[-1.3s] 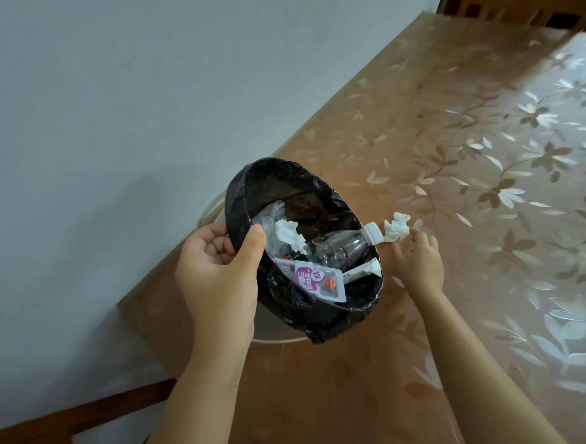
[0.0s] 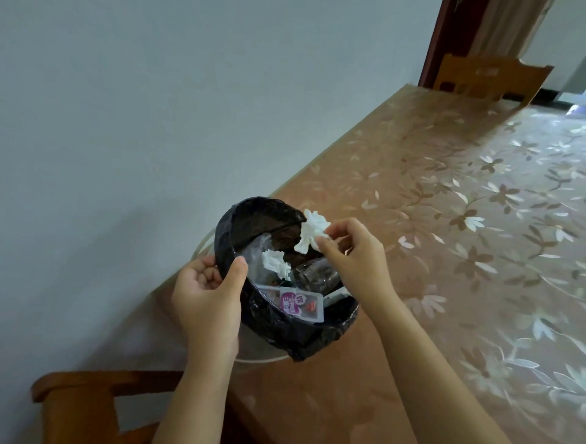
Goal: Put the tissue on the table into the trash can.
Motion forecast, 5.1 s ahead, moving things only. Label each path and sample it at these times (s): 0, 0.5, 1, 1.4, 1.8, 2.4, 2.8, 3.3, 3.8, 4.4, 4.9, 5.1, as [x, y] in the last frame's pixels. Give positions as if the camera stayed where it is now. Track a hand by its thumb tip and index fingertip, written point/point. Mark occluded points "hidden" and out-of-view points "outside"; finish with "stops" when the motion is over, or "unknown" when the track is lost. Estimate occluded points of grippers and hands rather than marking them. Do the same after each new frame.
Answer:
small trash can with black liner: [284, 277] [168, 343] [76, 337] [25, 338] outside [55, 299] [54, 300] [48, 309] [53, 364] [55, 415] outside outside
crumpled white tissue: [311, 231] [166, 350] [74, 348] [24, 349] outside [51, 308] [48, 311] [42, 318] [46, 373] [42, 417] outside outside
crumpled white tissue: hidden hidden hidden hidden hidden [232, 281] [236, 287] [230, 286] [212, 267] outside outside outside
left hand: [237, 254]/[219, 254] [89, 333]/[68, 344] outside outside outside outside outside outside outside outside outside outside
right hand: [317, 237]/[325, 237] [262, 296]/[261, 278] [265, 306]/[268, 291] [243, 337]/[254, 318] [221, 334]/[235, 317] [233, 285]/[238, 274] [238, 290]/[240, 286] [236, 291]/[236, 292] [227, 281]/[224, 281] [165, 373]/[177, 340] outside outside

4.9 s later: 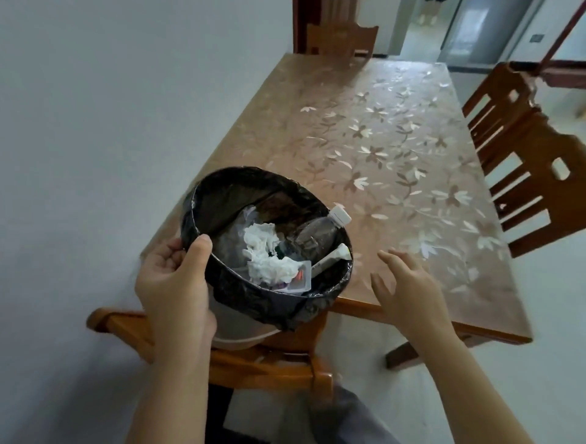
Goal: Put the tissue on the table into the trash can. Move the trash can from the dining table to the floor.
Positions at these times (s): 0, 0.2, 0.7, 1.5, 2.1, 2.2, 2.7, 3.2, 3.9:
small trash can with black liner: [266, 250] [358, 247] outside outside outside outside outside outside [555, 332]
crumpled white tissue: [258, 252] [350, 248] outside outside outside outside outside outside [555, 334]
crumpled white tissue: [277, 270] [366, 268] outside outside outside outside outside outside [562, 329]
left hand: [202, 232]/[193, 235] [304, 222]/[292, 223] outside/[585, 213] outside outside outside outside outside [582, 360]/outside
right hand: [372, 274]/[377, 251] [447, 288]/[455, 268] outside outside outside outside outside outside outside/[569, 293]

